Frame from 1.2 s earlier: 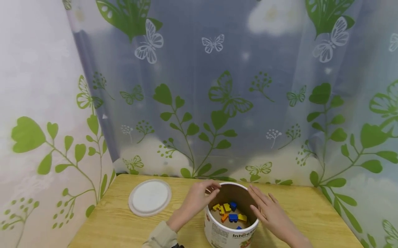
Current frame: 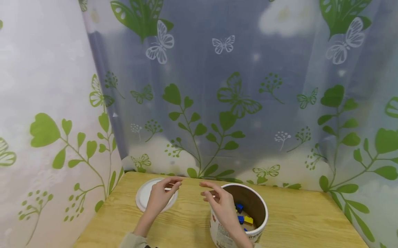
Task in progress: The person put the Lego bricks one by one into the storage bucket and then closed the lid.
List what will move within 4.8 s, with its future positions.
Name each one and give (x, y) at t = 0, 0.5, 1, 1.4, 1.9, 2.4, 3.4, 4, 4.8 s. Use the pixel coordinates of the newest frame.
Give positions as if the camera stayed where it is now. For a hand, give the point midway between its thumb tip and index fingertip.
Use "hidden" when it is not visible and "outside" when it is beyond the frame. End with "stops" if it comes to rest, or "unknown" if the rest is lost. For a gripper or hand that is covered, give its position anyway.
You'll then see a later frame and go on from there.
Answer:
round white bucket lid: (154, 194) (154, 194) (154, 194) (157, 195) (158, 198) (159, 205) (161, 213) (165, 197) (172, 183)
left hand: (183, 178) (150, 186) (139, 194) (140, 195) (141, 198) (142, 203) (144, 207) (145, 192) (150, 176)
right hand: (202, 183) (186, 186) (184, 191) (186, 194) (186, 195) (186, 197) (185, 205) (188, 188) (198, 174)

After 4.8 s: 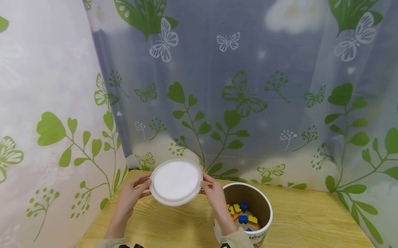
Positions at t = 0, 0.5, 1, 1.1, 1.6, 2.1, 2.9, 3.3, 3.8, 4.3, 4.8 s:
round white bucket lid: (176, 182) (197, 178) (219, 178) (223, 178) (233, 185) (234, 185) (236, 178) (237, 181) (237, 192) (244, 201) (244, 205)
left hand: (154, 174) (175, 169) (195, 167) (198, 168) (207, 173) (207, 173) (207, 173) (210, 172) (211, 178) (217, 186) (218, 190)
right hand: (202, 173) (222, 170) (244, 172) (248, 173) (257, 178) (258, 179) (263, 181) (264, 179) (262, 186) (267, 194) (267, 199)

